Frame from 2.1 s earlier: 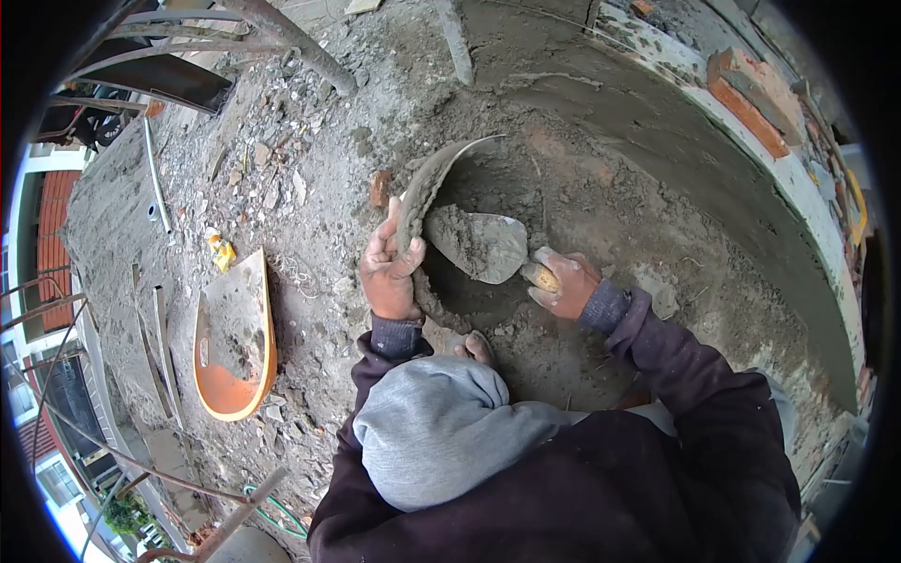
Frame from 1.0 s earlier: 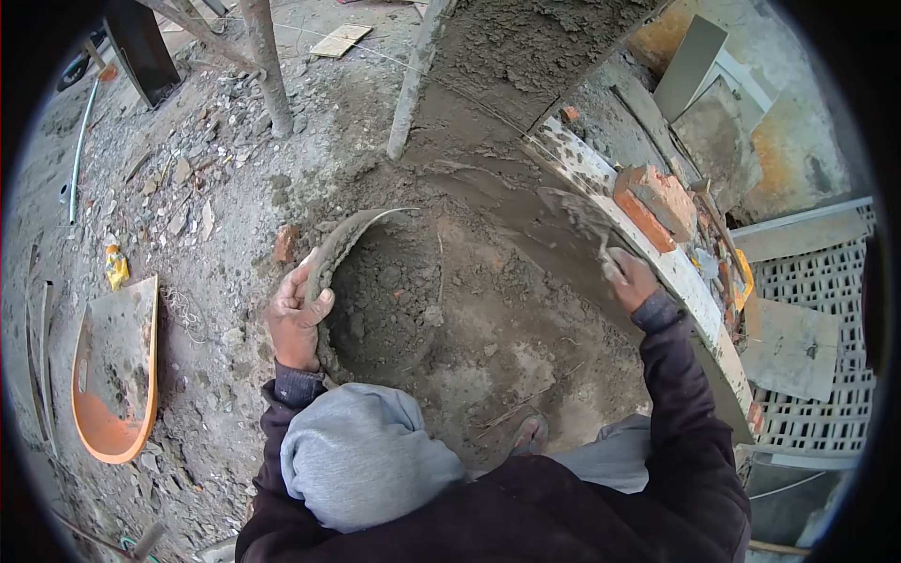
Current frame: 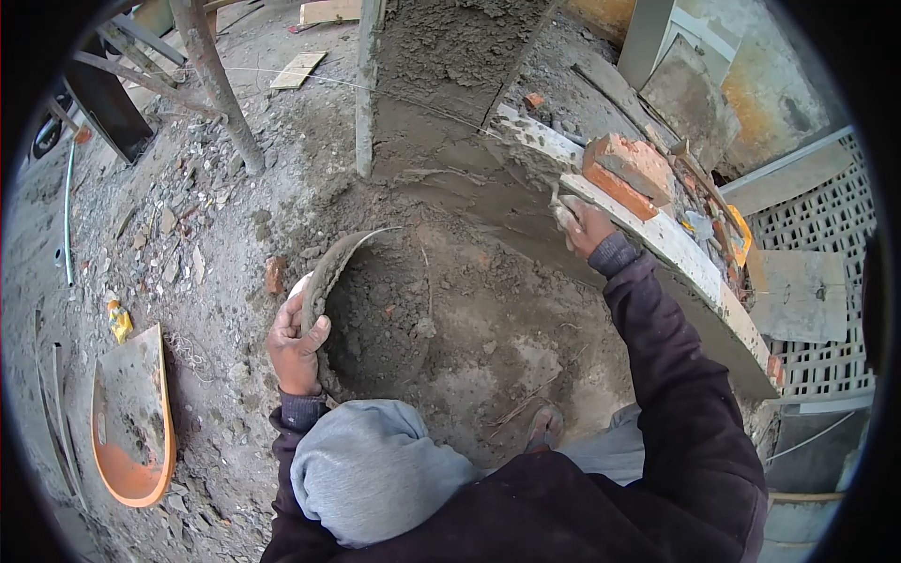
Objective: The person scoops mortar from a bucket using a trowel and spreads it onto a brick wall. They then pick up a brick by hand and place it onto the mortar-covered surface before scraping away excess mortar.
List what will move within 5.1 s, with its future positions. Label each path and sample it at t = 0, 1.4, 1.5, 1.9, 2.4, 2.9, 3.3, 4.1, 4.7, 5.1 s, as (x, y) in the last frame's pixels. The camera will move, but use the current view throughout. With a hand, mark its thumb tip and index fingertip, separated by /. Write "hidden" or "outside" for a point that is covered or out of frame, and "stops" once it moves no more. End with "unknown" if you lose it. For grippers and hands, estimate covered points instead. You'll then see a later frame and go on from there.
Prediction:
trowel with wooden handle: (555, 191) (567, 198) (588, 224) (444, 324) (461, 272) (617, 257) (657, 284) (702, 336) (611, 387) (611, 387)
mortar bucket: (369, 314) (377, 315) (374, 315) (380, 315) (373, 315) (394, 307) (389, 309) (385, 315) (400, 324) (397, 327)
left hand: (325, 318)/(305, 290) (331, 322)/(307, 293) (322, 325)/(300, 298) (335, 306)/(319, 280) (307, 316)/(291, 292) (331, 308)/(313, 283) (326, 311)/(306, 286) (320, 319)/(297, 289) (350, 339)/(308, 309) (344, 349)/(304, 314)
right hand: (561, 216)/(561, 210) (565, 229)/(576, 225) (582, 251)/(591, 248) (485, 307)/(481, 299) (513, 294)/(510, 278) (613, 277)/(612, 275) (654, 301)/(654, 304) (686, 365)/(697, 355) (737, 311)/(738, 308) (716, 292)/(720, 288)

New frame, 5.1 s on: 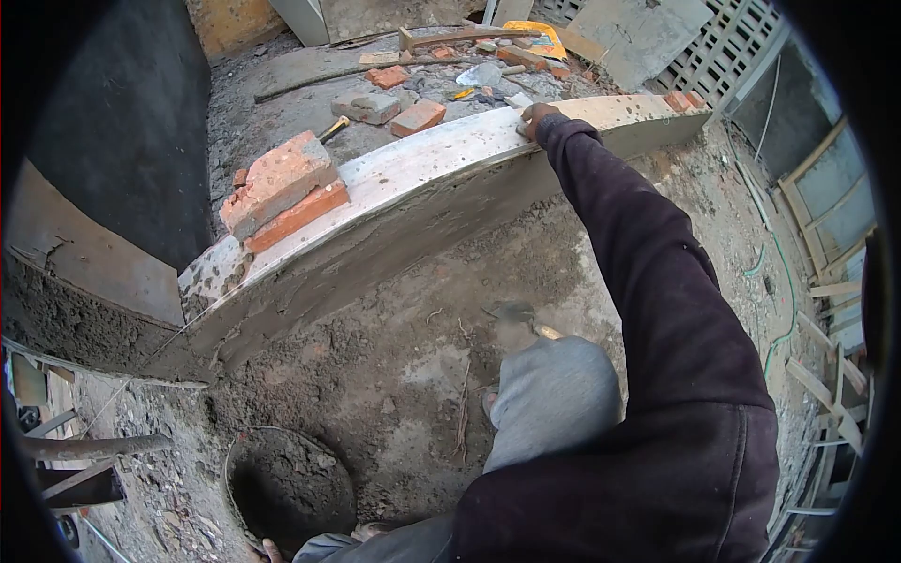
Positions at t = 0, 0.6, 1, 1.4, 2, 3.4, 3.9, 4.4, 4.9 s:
trowel with wooden handle: (525, 320) (525, 320) (525, 320) (525, 320) (525, 320) (248, 477) (283, 507) (236, 443) (223, 389)
mortar bucket: (290, 488) (290, 485) (281, 485) (291, 485) (291, 486) (260, 506) (255, 505) (256, 524) (259, 530)
broken mortar-stained brick: (277, 183) (277, 183) (266, 193) (404, 85) (497, 123) (466, 164) stops
left hand: (269, 540)/(241, 535) (259, 533)/(238, 530) (259, 533)/(244, 526) (253, 532)/(239, 525) (255, 525)/(245, 518) (231, 523)/(224, 512) (234, 532)/(228, 522) outside/(244, 557) outside
right hand: (523, 131)/(525, 120) (526, 134)/(532, 125) (296, 201)/(247, 154) (412, 102)/(398, 63) (527, 127)/(505, 105) (251, 461)/(248, 455) (292, 478)/(278, 478) (262, 455)/(241, 439) (244, 411)/(232, 388)

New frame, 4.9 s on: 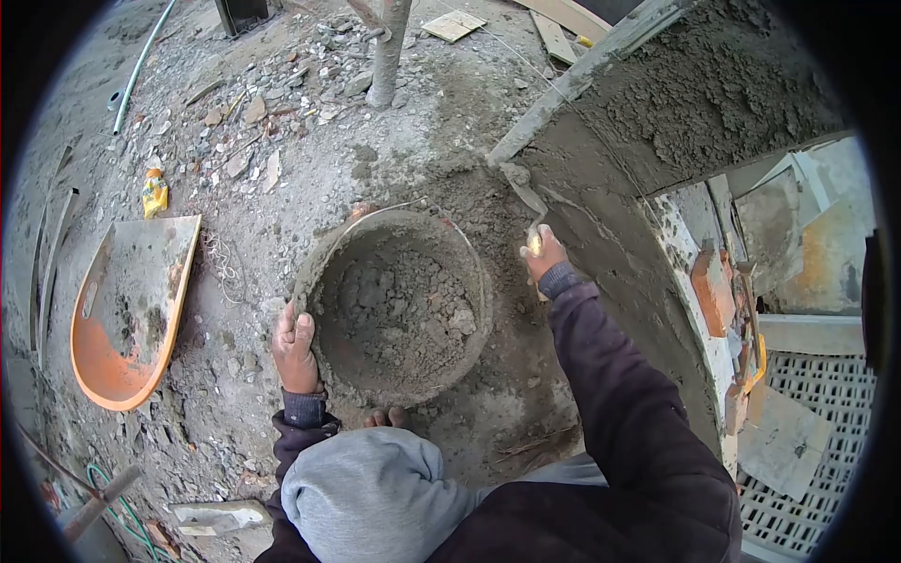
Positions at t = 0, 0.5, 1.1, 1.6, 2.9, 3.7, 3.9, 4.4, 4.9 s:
trowel with wooden handle: (535, 214) (567, 208) (635, 238) (557, 218) (540, 256) (551, 217) (556, 218) (548, 238) (550, 288)
right hand: (523, 247)/(537, 224) (561, 219)/(563, 217) (625, 257)/(617, 238) (545, 227)/(545, 229) (539, 263)/(540, 269) (546, 245)/(554, 234) (542, 240)/(550, 226) (545, 273)/(552, 255) (540, 305)/(544, 297)

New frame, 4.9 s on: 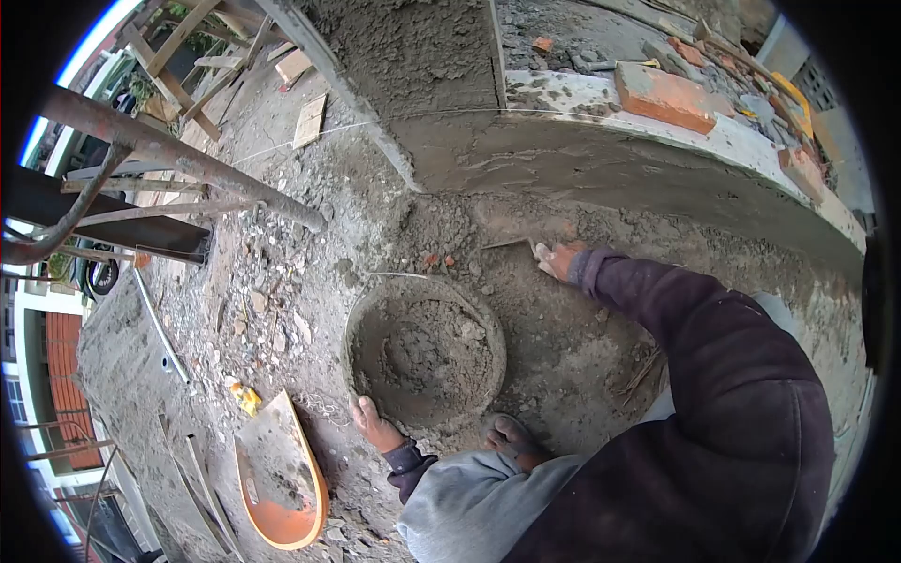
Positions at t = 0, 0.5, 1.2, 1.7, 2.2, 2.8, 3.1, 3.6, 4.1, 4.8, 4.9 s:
trowel with wooden handle: (524, 242) (518, 179) (563, 204) (583, 232) (623, 166) (644, 268) (499, 291) (484, 358) (651, 209) (726, 185) (749, 194)
mortar bucket: (425, 352) (425, 352) (425, 352) (422, 354) (422, 349) (497, 318) (499, 322) (484, 320) (503, 306) stops
left hand: (360, 401)/(356, 393) (364, 398)/(354, 393) (363, 397)/(358, 390) (361, 398)/(351, 391) (362, 397)/(354, 389) (447, 331)/(433, 330) (453, 335)/(436, 325) (430, 347)/(424, 345) (452, 333)/(435, 317) stops
right hand: (541, 255)/(544, 244) (545, 213)/(541, 192) (579, 227)/(579, 213) (603, 254)/(601, 235) (647, 196)/(653, 185) (672, 249)/(664, 239) (517, 282)/(512, 277) (522, 343)/(511, 337) (665, 247)/(667, 228) (733, 208)/(729, 205) (756, 216)/(754, 209)

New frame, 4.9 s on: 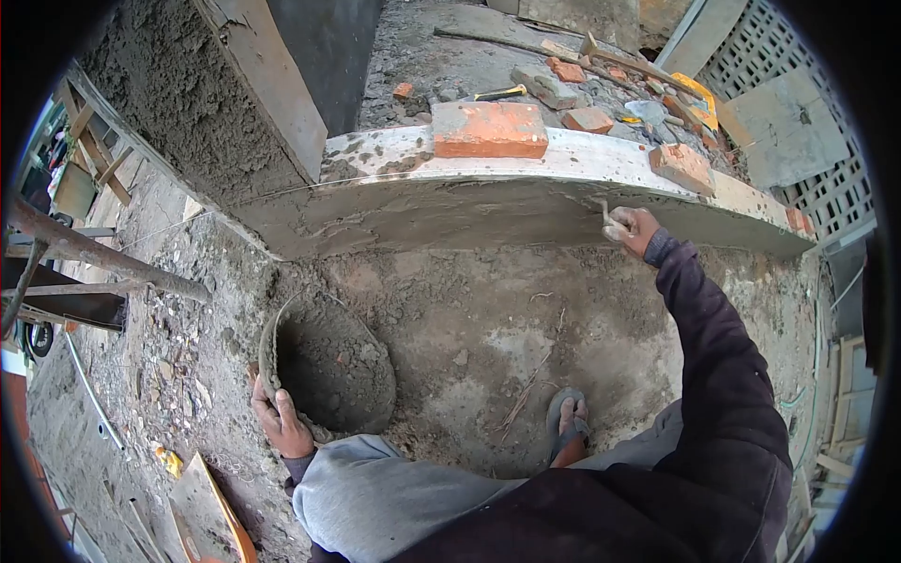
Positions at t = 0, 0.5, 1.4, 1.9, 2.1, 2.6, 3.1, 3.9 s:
trowel with wooden handle: (602, 208) (519, 299) (340, 398) (521, 210) (555, 215) (592, 210) (515, 169) (602, 190)
mortar bucket: (328, 366) (349, 372) (308, 389) (324, 372) (326, 370) (307, 372) (274, 402) (295, 386)
left hand: (278, 393)/(268, 380) (324, 388)/(300, 365) (275, 430)/(260, 416) (269, 408)/(259, 394) (270, 405)/(260, 391) (279, 395)/(263, 379) (273, 415)/(262, 397) (275, 413)/(265, 397)
right hand: (613, 230)/(613, 223) (559, 301)/(550, 285) (373, 401)/(361, 381) (519, 236)/(530, 224) (555, 231)/(563, 224) (601, 236)/(610, 220) (540, 211)/(555, 190) (609, 222)/(623, 221)

